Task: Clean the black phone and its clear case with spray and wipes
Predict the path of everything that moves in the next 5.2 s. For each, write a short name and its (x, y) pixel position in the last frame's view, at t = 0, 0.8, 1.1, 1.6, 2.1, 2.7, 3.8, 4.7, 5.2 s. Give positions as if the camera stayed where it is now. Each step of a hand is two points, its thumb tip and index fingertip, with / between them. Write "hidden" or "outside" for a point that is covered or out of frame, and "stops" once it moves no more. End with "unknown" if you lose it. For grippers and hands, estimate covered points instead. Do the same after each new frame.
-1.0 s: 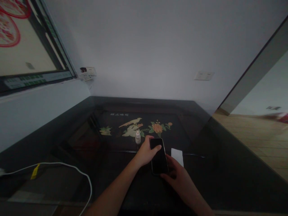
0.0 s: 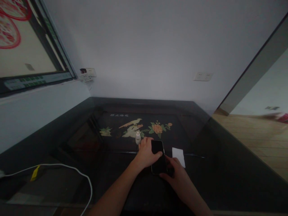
left hand: (160, 153)/(155, 141) (160, 152)/(154, 141) (159, 149)/(154, 140) (156, 147)/(154, 143) (156, 175)/(150, 174) (157, 175)/(151, 174) (161, 146)/(155, 155) (162, 147)/(152, 143) (164, 151)/(153, 141)
right hand: (164, 174)/(163, 156) (163, 173)/(162, 158) (163, 174)/(161, 157) (166, 165)/(166, 153) (163, 168)/(163, 156) (166, 161)/(166, 154) (172, 135)/(171, 139) (171, 135)/(170, 142) (168, 135)/(168, 142)

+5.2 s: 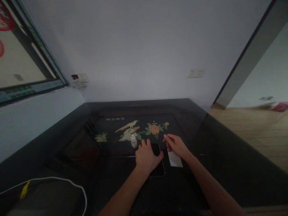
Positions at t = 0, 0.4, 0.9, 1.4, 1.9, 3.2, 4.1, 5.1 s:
black smartphone: (158, 163) (157, 164) (157, 163) (156, 163) (157, 163) (157, 163) (154, 159) (157, 151)
left hand: (161, 152)/(150, 143) (161, 152)/(150, 144) (161, 151)/(149, 142) (161, 151)/(149, 142) (161, 151)/(150, 142) (159, 151)/(149, 143) (157, 147)/(151, 139) (148, 137)/(152, 136)
right hand: (164, 136)/(164, 143) (163, 137)/(163, 144) (163, 138)/(163, 145) (163, 138)/(163, 145) (161, 139)/(161, 146) (161, 139)/(161, 146) (157, 151)/(155, 152) (159, 149)/(154, 145)

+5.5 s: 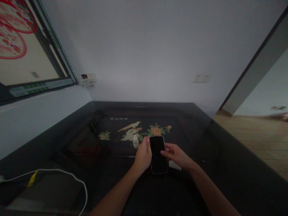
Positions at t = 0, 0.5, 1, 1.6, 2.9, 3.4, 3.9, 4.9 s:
black smartphone: (158, 155) (159, 155) (158, 154) (162, 155) (157, 146) (158, 145) (158, 147) (166, 150)
clear patterned phone case: hidden hidden hidden (162, 156) (153, 141) (155, 143) (155, 147) (161, 161)
left hand: (149, 139)/(153, 143) (149, 140)/(153, 144) (147, 139)/(151, 145) (153, 140)/(156, 138) (154, 144)/(152, 146) (157, 147)/(153, 150) (158, 147)/(156, 140) (158, 148)/(153, 143)
right hand: (161, 153)/(156, 148) (161, 154)/(157, 150) (161, 152)/(157, 151) (165, 151)/(158, 148) (156, 151)/(155, 138) (160, 152)/(157, 143) (163, 153)/(158, 147) (171, 148)/(168, 146)

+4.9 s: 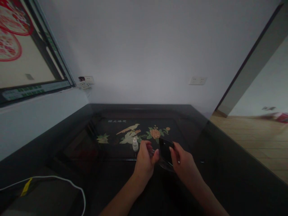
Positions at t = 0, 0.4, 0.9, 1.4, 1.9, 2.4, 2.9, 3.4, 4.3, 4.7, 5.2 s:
black smartphone: (166, 152) (169, 154) (169, 150) (167, 154) (167, 155) (167, 155) (167, 156) (165, 164) (169, 165) (169, 169) (169, 168)
clear patterned phone case: (161, 163) (160, 171) (151, 170) (152, 170) (152, 173) (150, 173) (148, 172) (144, 154) stops
left hand: (157, 150)/(152, 145) (154, 147)/(152, 154) (152, 148)/(155, 146) (155, 150)/(154, 147) (156, 158)/(155, 149) (154, 155)/(153, 147) (154, 152)/(155, 144) (170, 199)/(160, 138) (172, 197)/(166, 141) (170, 197)/(172, 147) (169, 194)/(170, 148)
right hand: (170, 150)/(167, 147) (174, 145)/(172, 147) (173, 138)/(169, 139) (170, 142)/(166, 143) (170, 142)/(166, 142) (169, 142)/(166, 143) (169, 143)/(165, 143) (166, 147)/(161, 148) (168, 141)/(162, 145) (167, 144)/(166, 148) (171, 161)/(170, 155)

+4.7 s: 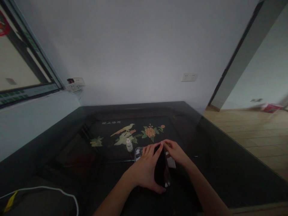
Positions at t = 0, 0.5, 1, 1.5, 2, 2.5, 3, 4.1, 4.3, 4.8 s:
small clear bottle: (130, 146) (130, 146) (130, 146) (130, 146) (130, 146) (130, 146) (129, 144) (152, 157) stops
white dropper cap: (129, 140) (129, 140) (129, 140) (129, 140) (129, 140) (129, 140) (128, 140) (158, 150) stops
left hand: (164, 195)/(164, 145) (163, 192)/(163, 146) (162, 191)/(163, 147) (163, 191)/(163, 148) (164, 179)/(163, 151) (132, 139)/(125, 134) (133, 145)/(130, 145) (160, 159)/(153, 158) stops
right hand: (161, 142)/(160, 146) (165, 159)/(165, 153) (167, 158)/(166, 153) (167, 158)/(166, 153) (165, 151)/(165, 150) (164, 144)/(164, 146) (164, 144)/(163, 146) (157, 153)/(157, 147) (158, 153)/(156, 143) (158, 152)/(155, 144)

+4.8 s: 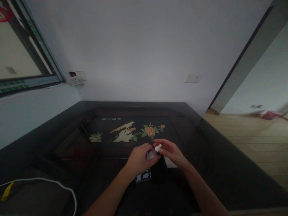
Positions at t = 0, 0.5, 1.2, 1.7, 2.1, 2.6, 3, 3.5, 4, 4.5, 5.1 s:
white dropper cap: (158, 148) (160, 149) (159, 148) (168, 139) (169, 140) (167, 144) (168, 144) (171, 138) (167, 141) (167, 141) (163, 144)
right hand: (159, 151)/(155, 143) (158, 154)/(156, 145) (157, 154)/(156, 148) (169, 139)/(166, 136) (169, 138)/(166, 140) (167, 142)/(164, 145) (167, 143)/(164, 145) (173, 135)/(169, 135) (168, 139)/(165, 138) (169, 138)/(166, 138) (162, 144)/(160, 143)

